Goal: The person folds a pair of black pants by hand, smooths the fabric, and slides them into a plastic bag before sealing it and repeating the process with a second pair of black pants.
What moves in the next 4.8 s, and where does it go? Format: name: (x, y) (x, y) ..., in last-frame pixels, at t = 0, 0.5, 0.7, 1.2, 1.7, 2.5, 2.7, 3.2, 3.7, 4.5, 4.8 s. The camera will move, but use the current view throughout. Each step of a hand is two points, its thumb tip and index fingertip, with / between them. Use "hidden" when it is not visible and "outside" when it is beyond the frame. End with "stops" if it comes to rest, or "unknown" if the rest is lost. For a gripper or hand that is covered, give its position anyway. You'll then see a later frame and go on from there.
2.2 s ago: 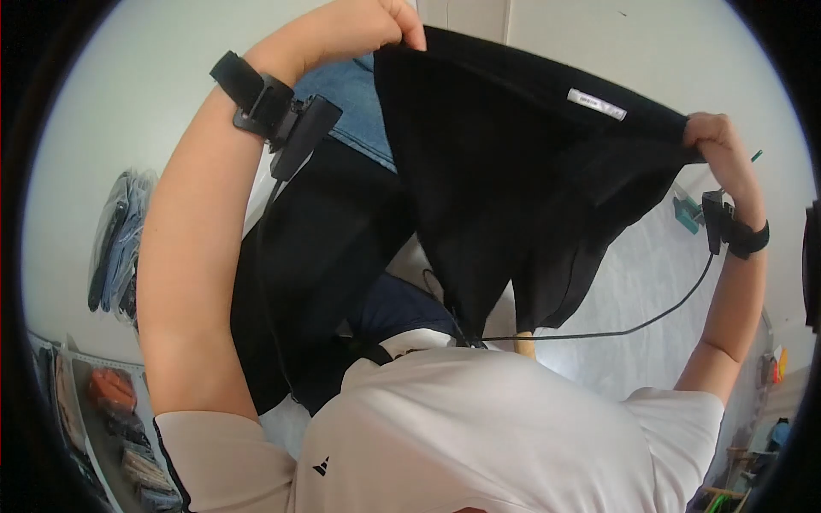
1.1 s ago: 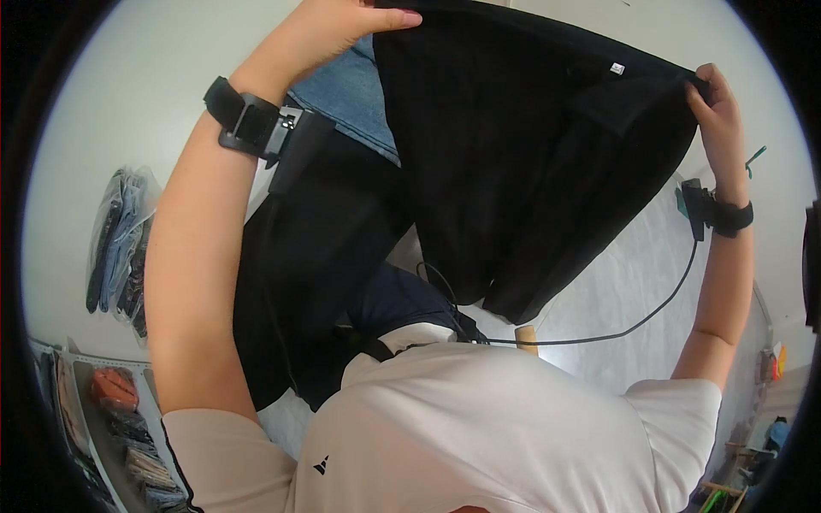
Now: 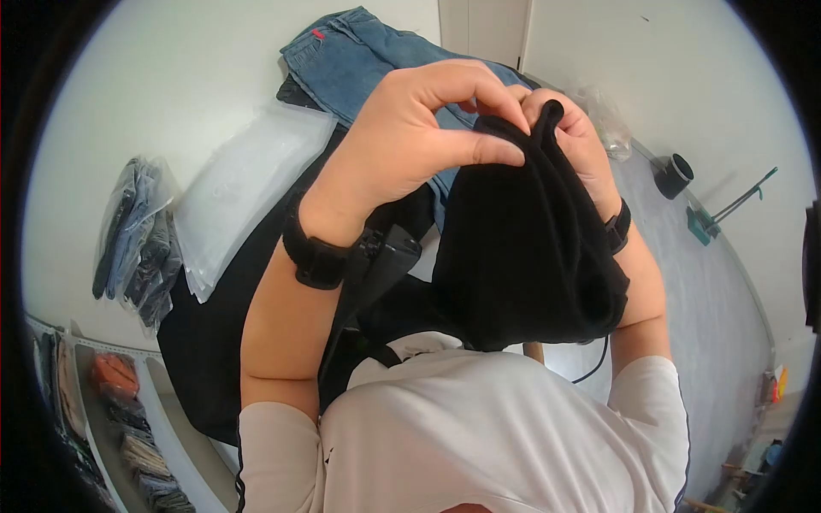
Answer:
black pants: (520, 244) (523, 249) (496, 208) (495, 212) (512, 191) (467, 192) (460, 181) (424, 160) (334, 222) (268, 273) (237, 267)
left hand: (502, 161)/(511, 135) (506, 145)/(518, 105) (485, 105)/(484, 43) (529, 134)/(515, 71) (507, 137)/(510, 116) (482, 118)/(490, 91) (484, 120)/(498, 83) (421, 59)/(427, 27) unknown
right hand: (549, 132)/(517, 124) (544, 134)/(523, 117) (541, 100)/(533, 87) (545, 95)/(546, 80) (525, 239)/(527, 220) (509, 293)/(511, 282) (505, 286)/(507, 271) (510, 287)/(518, 277) (515, 300)/(518, 293) (571, 87)/(576, 83) (449, 47)/(461, 39)

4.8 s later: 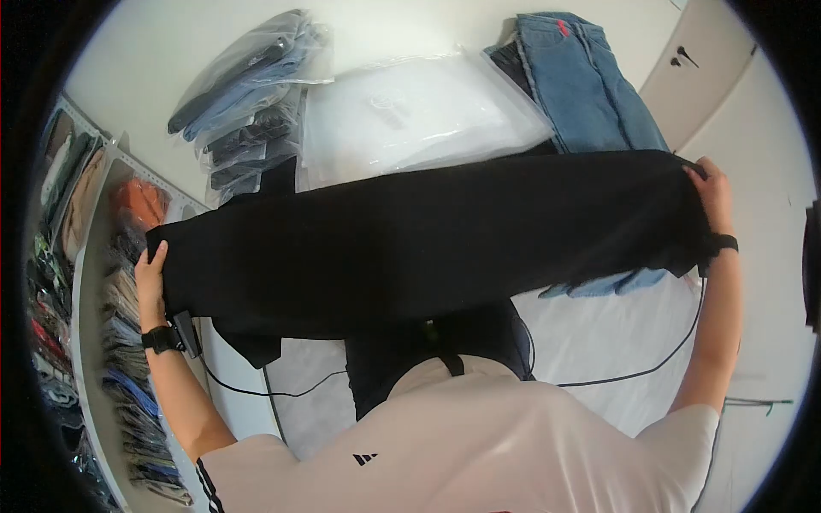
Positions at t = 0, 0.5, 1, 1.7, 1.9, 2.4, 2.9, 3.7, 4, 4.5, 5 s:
black pants: (423, 244) (443, 227) (511, 220) (565, 222) (567, 226) (593, 221) (574, 216) (566, 201) (511, 226) (488, 227) (420, 244)
left hand: (161, 241)/(163, 241) (200, 213)/(190, 202) (412, 231)/(418, 202) (626, 169)/(627, 151) (645, 157)/(637, 135) (654, 154)/(647, 150) (640, 124)/(634, 116) (592, 109)/(596, 107) (523, 148)/(531, 151) (500, 136)/(510, 127) (302, 323)/(309, 292)
right hand: (689, 168)/(699, 168) (617, 148)/(630, 147) (660, 141)/(663, 133) (669, 232)/(673, 240) (671, 236)/(671, 247) (678, 245)/(672, 238) (680, 208)/(675, 202) (643, 237)/(646, 207) (574, 275)/(568, 242) (565, 282)/(560, 245) (492, 317)/(480, 305)

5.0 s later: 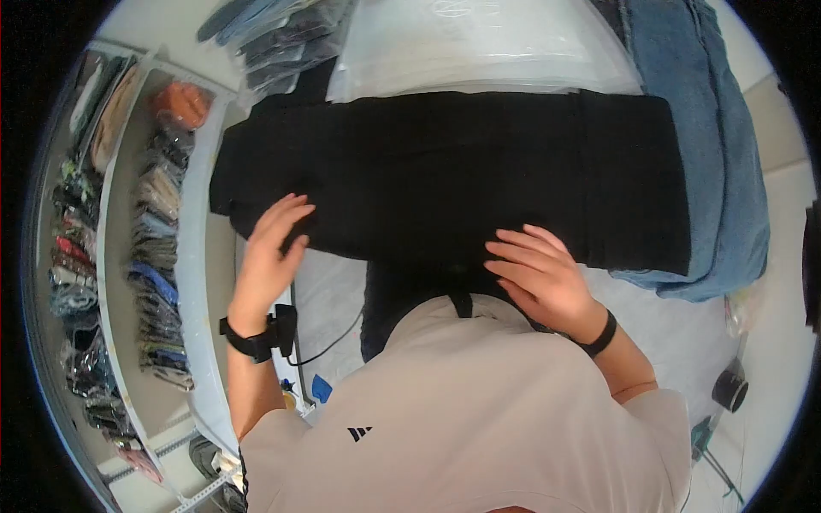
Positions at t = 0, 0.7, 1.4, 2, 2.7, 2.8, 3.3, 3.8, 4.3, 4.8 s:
black pants: (443, 176) (385, 171) (382, 167) (395, 178) (404, 173) (402, 174) (411, 171) (407, 171) (406, 174) (379, 184)
left hand: (298, 239)/(310, 207) (246, 140)/(249, 115) (254, 128)/(254, 111) (414, 251)/(415, 211) (402, 214)/(406, 203) (401, 214)/(406, 203) (403, 199)/(408, 193) (401, 205)/(409, 199) (399, 224)/(414, 216) (285, 214)/(297, 196)
right hand: (506, 282)/(494, 266) (509, 150)/(507, 123) (469, 182)/(460, 138) (448, 246)/(440, 222) (447, 261)/(452, 239) (449, 267)/(451, 256) (499, 236)/(505, 200) (437, 262)/(442, 227) (398, 277)/(413, 257) (374, 265)/(390, 242)

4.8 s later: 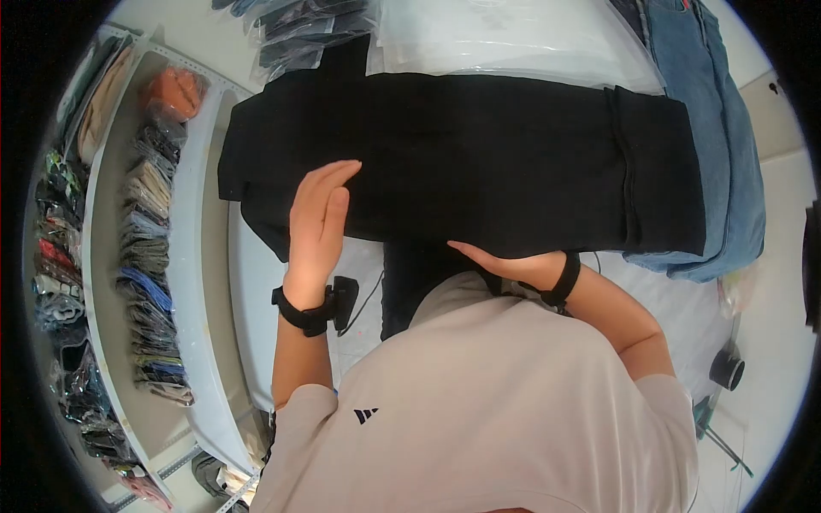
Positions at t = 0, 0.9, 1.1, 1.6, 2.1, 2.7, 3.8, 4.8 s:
black pants: (455, 160) (464, 162) (464, 162) (468, 149) (480, 146) (498, 149) (476, 149) (500, 147)
left hand: (343, 190)/(357, 169) (390, 232)/(411, 213) (391, 237)/(410, 214) (398, 209)/(403, 190) (474, 185)/(488, 165) (485, 187)/(494, 156) (486, 187)/(497, 152) (525, 181)/(536, 149)
right hand: (448, 248)/(451, 225) (539, 248)/(526, 211) (571, 246)/(558, 216) (592, 229)/(586, 211) (586, 197)/(592, 182) (664, 205)/(657, 169) (693, 191)/(709, 189) (719, 151)/(712, 149)

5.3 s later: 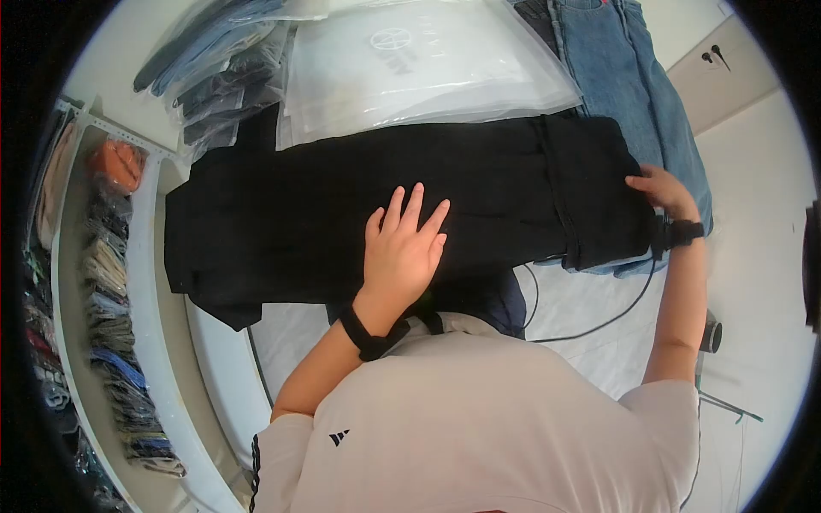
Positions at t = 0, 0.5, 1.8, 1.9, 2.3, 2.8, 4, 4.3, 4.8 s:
black pants: (410, 205) (402, 203) (435, 196) (435, 196) (438, 199) (477, 191) (548, 180) (486, 189) (397, 212)
left hand: (439, 237)/(446, 204) (438, 236)/(445, 202) (438, 235)/(446, 202) (439, 235)/(448, 202) (438, 239)/(445, 203) (529, 130)/(549, 101) (603, 88)/(609, 89) (514, 68)/(522, 63) (380, 115)/(378, 107)
right hand: (630, 170)/(630, 176) (616, 112)/(614, 111) (638, 222)/(631, 221) (635, 218)/(629, 217) (649, 228)/(643, 231) (643, 236)/(648, 240) (646, 237)/(651, 242) (568, 259)/(596, 266) (456, 284)/(460, 268)

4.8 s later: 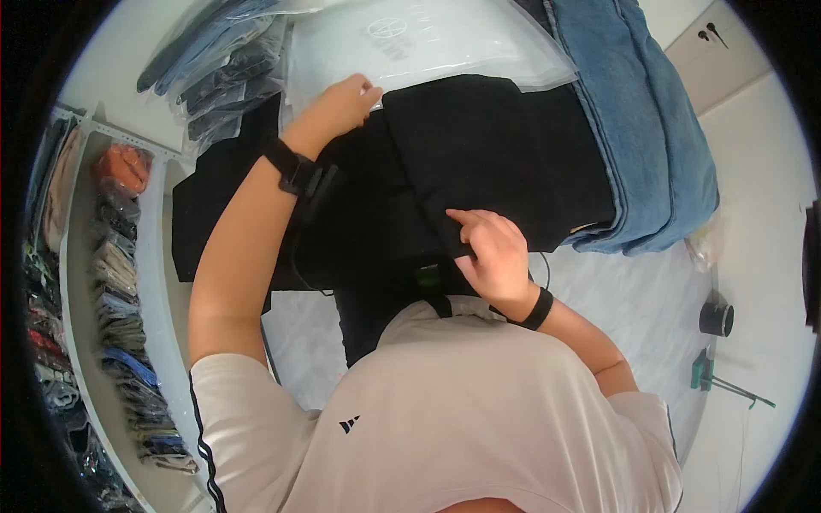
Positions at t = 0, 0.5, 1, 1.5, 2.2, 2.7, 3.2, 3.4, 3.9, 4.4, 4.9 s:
black pants: (398, 186) (417, 181) (382, 180) (361, 189) (383, 189) (401, 191) (380, 204) (341, 202) (274, 225) (300, 211) (295, 217)
left hand: (377, 96)/(375, 89) (384, 160)/(400, 115) (378, 256)/(411, 225) (383, 257)/(386, 209) (415, 243)/(427, 204) (543, 252)/(561, 211) (531, 234)/(545, 194) (426, 233)/(418, 193) (290, 297)/(290, 265) (375, 290)/(375, 280) (202, 263)/(183, 264)
right hand: (459, 255)/(462, 237) (493, 257)/(491, 216) (551, 232)/(535, 202) (562, 175)/(555, 154) (563, 155)/(549, 157) (525, 98)/(523, 105) (516, 71)/(508, 64) (435, 32)/(433, 31) (315, 153)/(308, 137) (438, 247)/(434, 215) (419, 263)/(417, 243)

